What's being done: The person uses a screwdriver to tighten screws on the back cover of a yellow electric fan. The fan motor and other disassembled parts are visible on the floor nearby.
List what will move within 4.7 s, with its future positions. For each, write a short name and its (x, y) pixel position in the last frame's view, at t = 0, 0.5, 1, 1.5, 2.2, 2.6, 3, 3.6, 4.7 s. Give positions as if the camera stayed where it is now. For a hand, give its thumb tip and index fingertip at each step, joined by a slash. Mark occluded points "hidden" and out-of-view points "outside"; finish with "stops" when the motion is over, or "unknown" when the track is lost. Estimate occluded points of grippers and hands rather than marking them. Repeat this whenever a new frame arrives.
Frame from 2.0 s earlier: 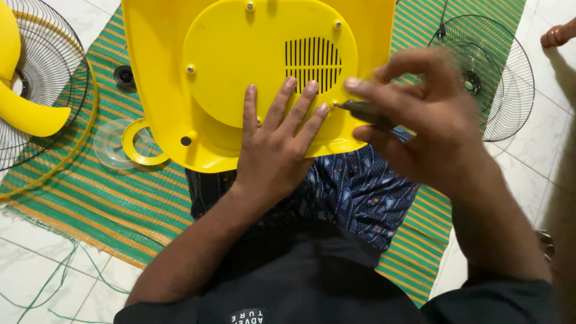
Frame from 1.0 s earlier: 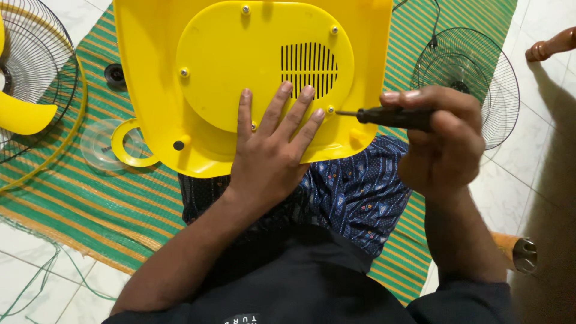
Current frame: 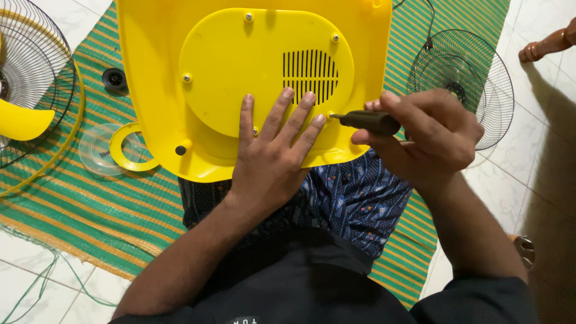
black-handled screwdriver: (365, 121) (360, 117) hidden hidden (413, 54) (403, 39) (393, 31) (378, 30) (356, 44)
yellow fan base with motor: (257, 72) (262, 73) (262, 79) (263, 74) (267, 81) (268, 74) (263, 74) hidden (269, 75)
left hand: (310, 156)/(320, 116) (312, 159)/(324, 117) (314, 166)/(323, 119) (313, 161)/(324, 118) (330, 138)/(319, 55) (332, 129)/(321, 42) (331, 129)/(320, 41) unknown
right hand: (352, 128)/(377, 94) (354, 121)/(364, 109) (347, 140)/(342, 121) (357, 133)/(365, 116) (429, 63)/(456, 35) (403, 45)/(442, 18) (381, 34)/outside (346, 35)/outside (345, 57)/(357, 27)

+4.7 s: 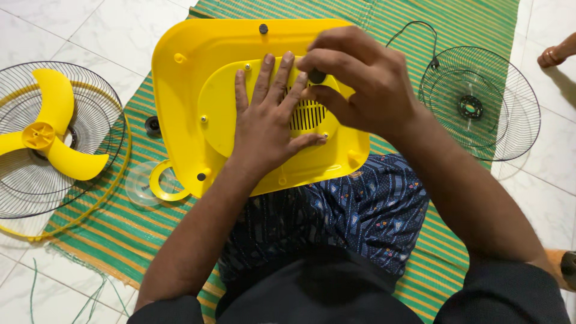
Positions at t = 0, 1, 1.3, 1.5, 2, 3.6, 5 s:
black-handled screwdriver: (317, 75) (347, 52) (347, 54) (345, 55) (346, 53) (343, 55) hidden
right hand: (312, 85)/(312, 62) (322, 60)/(352, 28) (319, 62)/(350, 31) (317, 62)/(347, 31) (315, 60)/(345, 32) (312, 58)/(340, 32) (341, 85)/(319, 51)

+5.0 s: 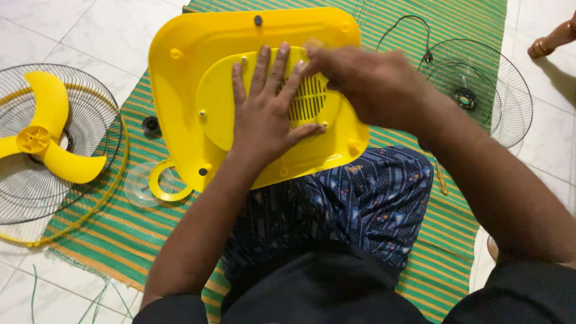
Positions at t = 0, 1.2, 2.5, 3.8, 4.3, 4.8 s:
black-handled screwdriver: hidden (410, 82) (397, 117) (384, 130) (343, 142) (348, 122)
yellow fan base with motor: (259, 97) (286, 98) (280, 121) (275, 140) (272, 142) (270, 145)
left hand: (322, 130)/(301, 63) (291, 94)/(287, 79) (323, 128)/(311, 89) (313, 125)/(307, 114) (309, 128)/(302, 119) (310, 133)/(304, 127)
right hand: (339, 75)/(315, 41) (421, 82)/(429, 63) (389, 119)/(467, 94) (370, 139)/(429, 134) (351, 165)/(349, 161) (353, 141)/(363, 122)

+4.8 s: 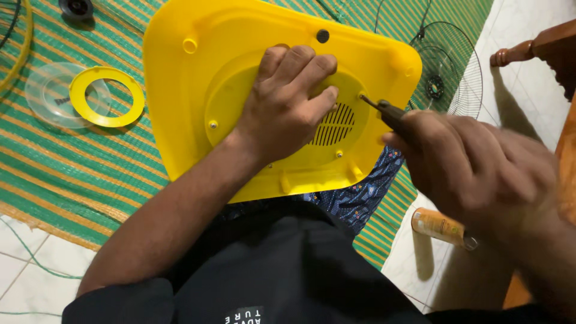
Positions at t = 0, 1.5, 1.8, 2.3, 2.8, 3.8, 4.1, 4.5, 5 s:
black-handled screwdriver: (394, 117) (394, 137) (392, 135) (389, 135) (381, 133) (396, 128) (400, 147) (345, 131) (338, 43)
yellow fan base with motor: (275, 103) (277, 111) (277, 111) (277, 109) (276, 109) (276, 109) (284, 122) (298, 121) (319, 82)
left hand: (328, 106)/(322, 96) (332, 110)/(335, 93) (331, 112)/(334, 93) (329, 110)/(334, 94) (326, 106)/(332, 94) (327, 109)/(332, 96) (330, 130)/(349, 114) (318, 119)/(334, 113) (351, 67)/(332, 3)
right hand: (392, 141)/(413, 124) (392, 150)/(409, 127) (394, 150)/(400, 128) (394, 153)/(398, 130) (407, 149)/(403, 127) (405, 152)/(413, 122) (402, 159)/(401, 138) (370, 147)/(407, 100) (360, 96)/(420, 34)

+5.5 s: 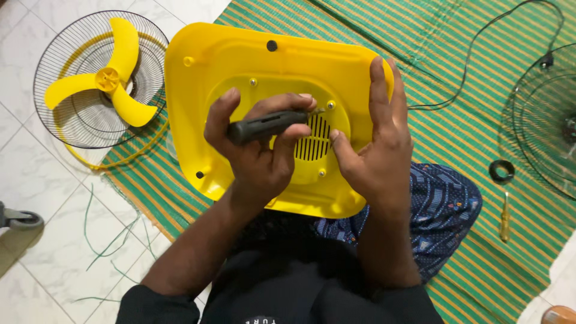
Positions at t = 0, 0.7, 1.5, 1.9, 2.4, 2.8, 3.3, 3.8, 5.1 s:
black-handled screwdriver: (275, 123) (291, 120) (297, 115) (314, 108) (316, 106) (300, 89) (303, 122) (299, 123) hidden
yellow fan base with motor: (279, 121) (278, 124) (277, 123) (276, 118) (273, 121) (274, 122) (271, 125) (267, 120) (266, 122)
left hand: (303, 125)/(244, 99) (313, 129)/(269, 117) (317, 126)/(280, 102) (326, 125)/(304, 98) (320, 114)/(306, 97) (317, 108)/(332, 98) (327, 155)/(314, 121) (285, 134)/(300, 123) (311, 122)/(325, 104)
right hand: (335, 134)/(380, 64) (334, 137)/(371, 65) (333, 137)/(370, 69) (333, 135)/(374, 70) (331, 137)/(369, 72) (331, 139)/(368, 73) (328, 140)/(364, 76) stops

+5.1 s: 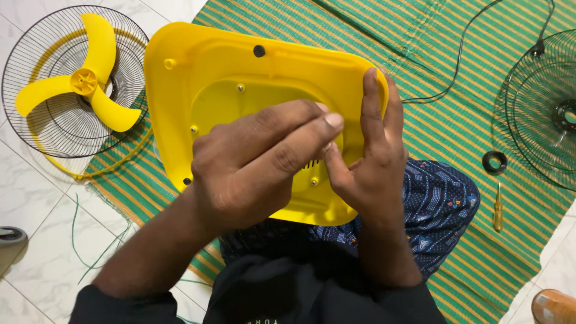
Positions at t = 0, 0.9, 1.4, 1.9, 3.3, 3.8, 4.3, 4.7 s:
black-handled screwdriver: hidden (256, 211) (240, 212) (238, 209) (278, 214) (290, 205) (290, 209) (284, 215)
yellow fan base with motor: (263, 124) (254, 133) (252, 146) (258, 158) (265, 151) (267, 147) stops
left hand: (314, 133)/(331, 115) (259, 230)/(228, 203) (223, 222)/(198, 198) (235, 217)/(194, 209) (283, 224)/(272, 223) (291, 221)/(291, 222) (290, 219)/(286, 222) (272, 224)/(277, 227)
right hand: (330, 141)/(373, 75) (323, 141)/(349, 100) (325, 147)/(334, 98) (329, 167)/(337, 130) (331, 164)/(341, 124) (333, 165)/(342, 115) (328, 164)/(345, 110) (331, 168)/(349, 106)

